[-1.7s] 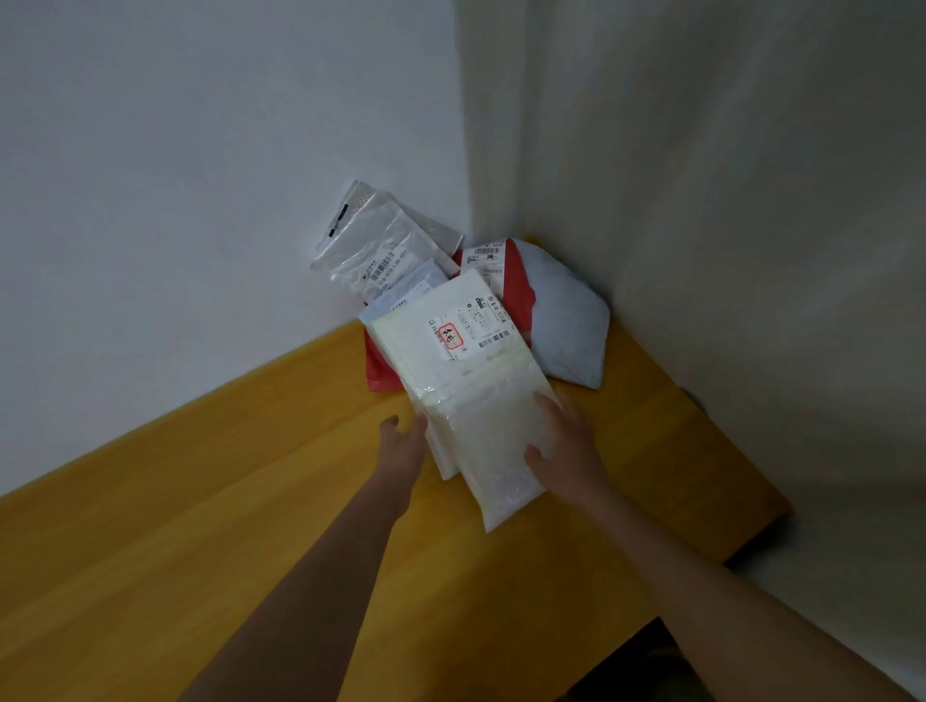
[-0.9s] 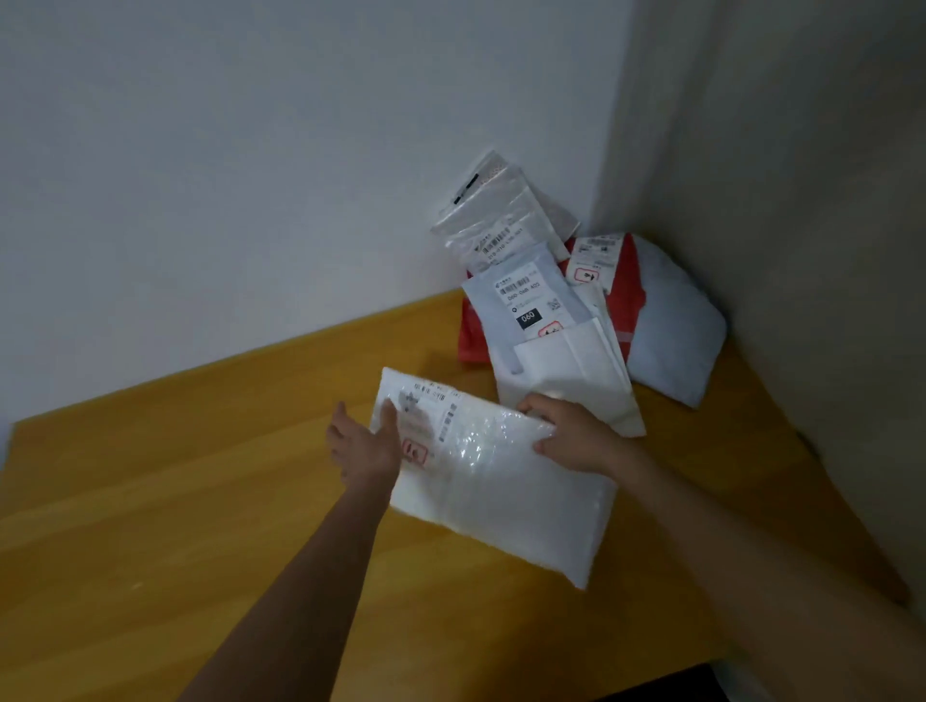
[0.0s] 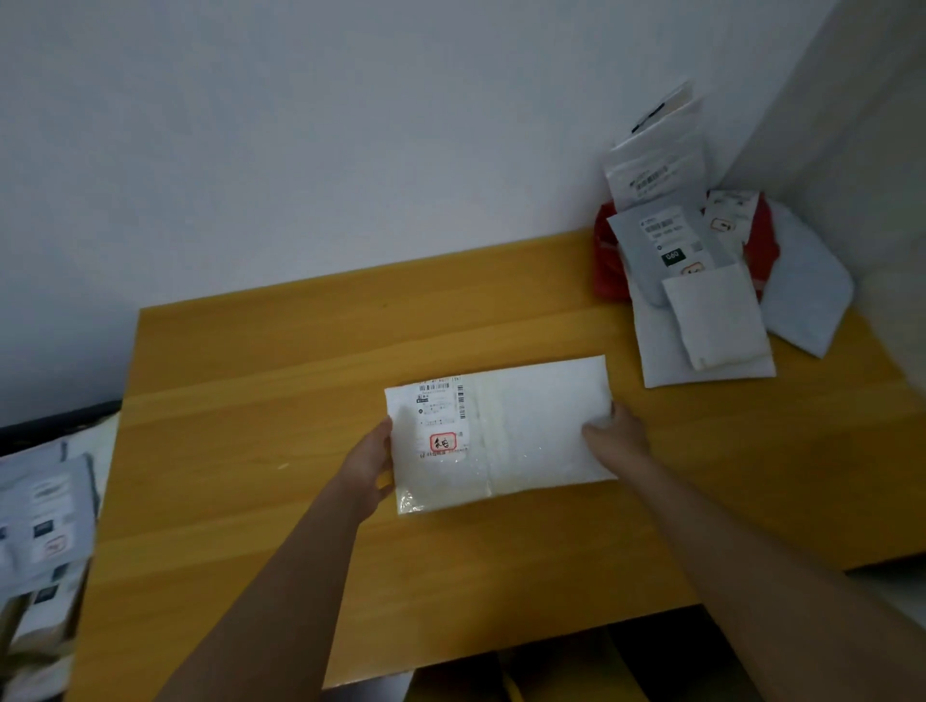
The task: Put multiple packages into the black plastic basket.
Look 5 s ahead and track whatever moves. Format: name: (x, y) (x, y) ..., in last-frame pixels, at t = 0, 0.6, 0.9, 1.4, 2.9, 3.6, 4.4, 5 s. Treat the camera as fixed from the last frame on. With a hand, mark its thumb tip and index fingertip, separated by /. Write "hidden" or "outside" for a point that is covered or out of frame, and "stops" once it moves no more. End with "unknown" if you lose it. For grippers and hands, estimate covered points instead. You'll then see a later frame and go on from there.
long white bubble mailer: (501, 431) (455, 316) (460, 282) (335, 338) outside outside (35, 480) (15, 483)
left hand: (395, 420)/(407, 430) (317, 385)/(300, 326) (307, 373)/(280, 302) (174, 441)/(142, 390) outside outside (6, 535)/(29, 482) outside/(11, 486)
right hand: (584, 421)/(613, 401) (593, 303)/(609, 270) (602, 278)/(614, 240) (489, 300)/(493, 262) outside/(12, 501) (45, 525)/(44, 468) (65, 514)/(65, 465) (57, 509)/(62, 458)

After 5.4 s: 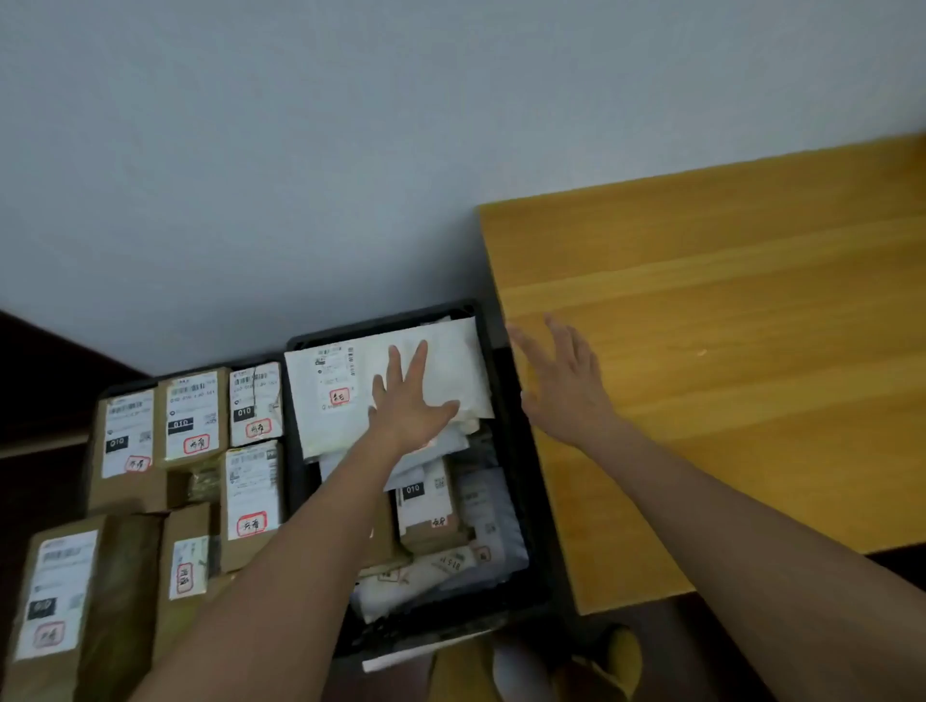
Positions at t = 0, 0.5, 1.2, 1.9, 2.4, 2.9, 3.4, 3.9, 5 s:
left hand: (457, 397)/(420, 338) outside/(920, 300) outside outside outside outside outside outside outside
right hand: (527, 390)/(514, 320) outside outside outside outside outside outside outside outside

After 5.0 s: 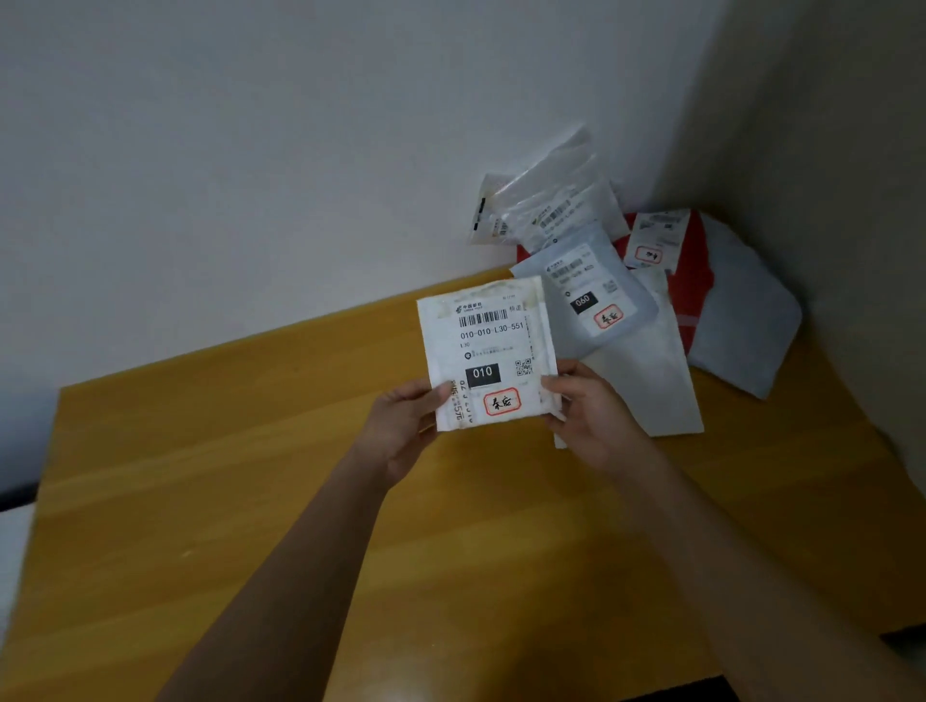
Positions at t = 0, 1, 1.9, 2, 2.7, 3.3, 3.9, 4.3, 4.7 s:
small white padded envelope: (489, 353) outside outside outside outside stops
left hand: (452, 391)/(455, 388) outside outside outside outside outside outside (395, 610)/(402, 505) (464, 488)/(467, 403)
right hand: (538, 388)/(536, 372) outside outside outside outside outside outside outside/(568, 666) (553, 542)/(600, 471)

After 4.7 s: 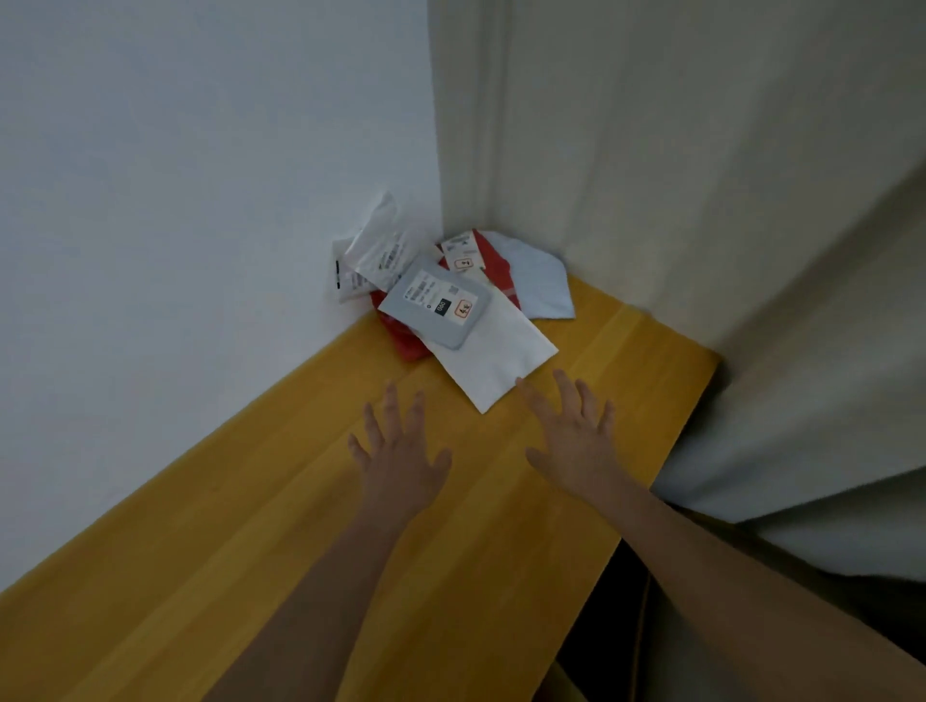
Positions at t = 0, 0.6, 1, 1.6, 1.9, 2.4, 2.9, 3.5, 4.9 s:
pale blue-grey poly mailer: (435, 301) (435, 301) (442, 299) (442, 343) (409, 363) (300, 420) (236, 510) outside outside
left hand: (448, 445)/(417, 385) (446, 382)/(413, 349) (436, 381)/(397, 359) (420, 363)/(395, 382) (394, 403)/(392, 389) (267, 486)/(271, 458) (210, 602)/(220, 618) outside outside
right hand: (524, 443)/(524, 372) (474, 331)/(470, 289) (461, 328)/(473, 280) (480, 345)/(468, 337) (466, 371)/(451, 361) (376, 406)/(361, 397) (313, 473)/(306, 465) outside outside

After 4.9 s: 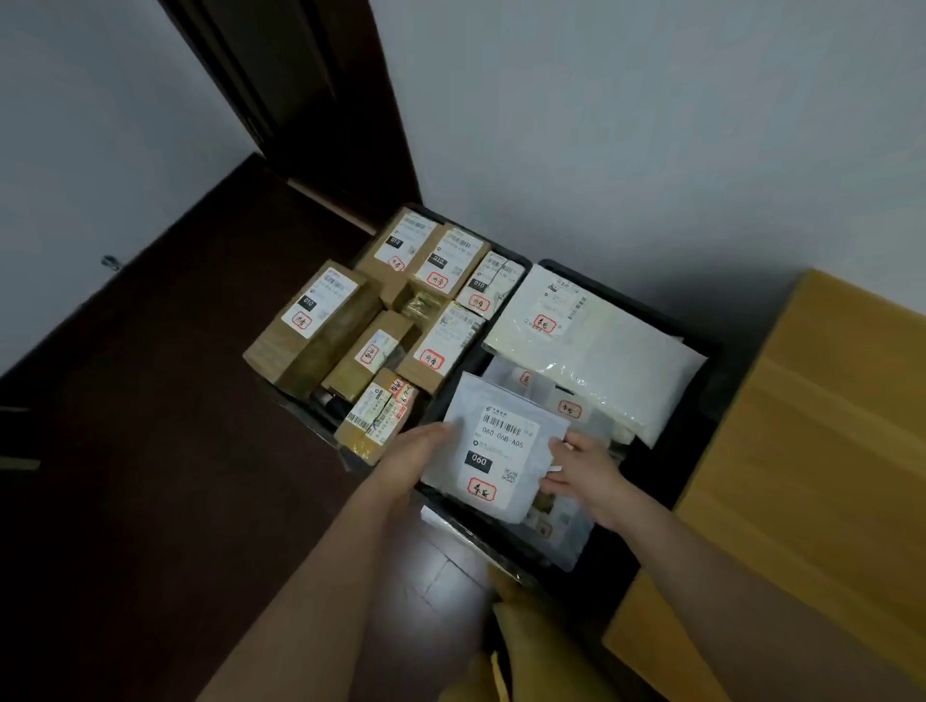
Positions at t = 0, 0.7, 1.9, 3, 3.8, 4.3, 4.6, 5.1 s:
pale blue-grey poly mailer: (496, 446) (465, 483) hidden hidden hidden hidden hidden hidden
left hand: (456, 421)/(455, 428) (437, 433)/(438, 440) outside outside outside outside outside outside
right hand: (549, 441)/(540, 435) (503, 482)/(501, 478) outside unknown

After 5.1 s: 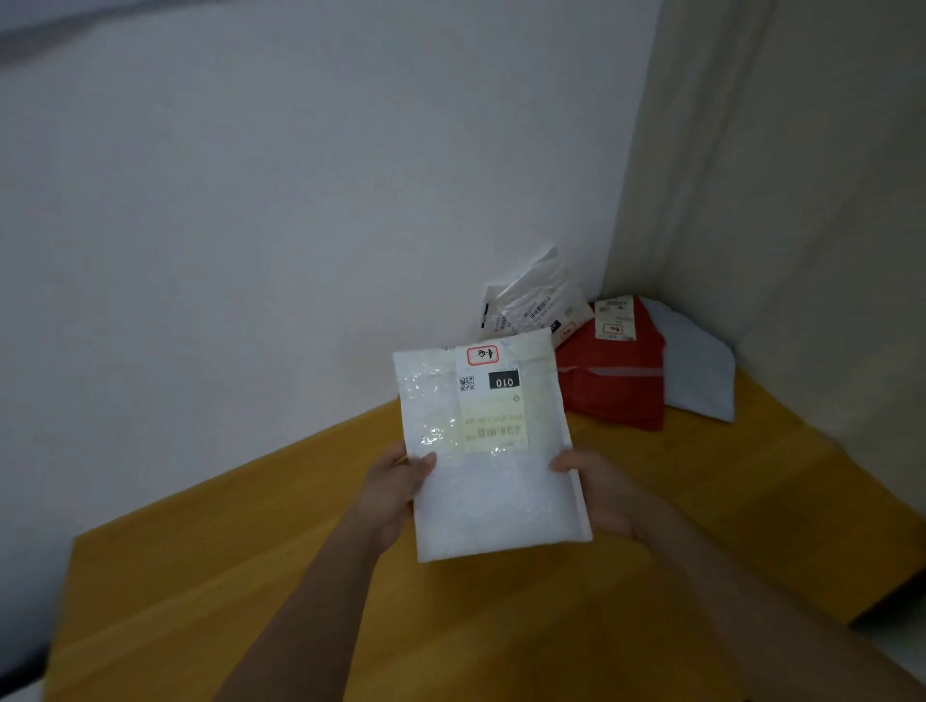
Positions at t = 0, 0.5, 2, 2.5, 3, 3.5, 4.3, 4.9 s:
white bubble mailer with yellowish label: (492, 444) (419, 497) (225, 552) outside outside outside outside outside
left hand: (437, 459)/(441, 449) (403, 464)/(437, 448) (149, 701)/(170, 673) outside outside outside outside outside
right hand: (541, 474)/(520, 453) (466, 499)/(446, 466) (292, 558)/(285, 536) outside outside outside outside outside

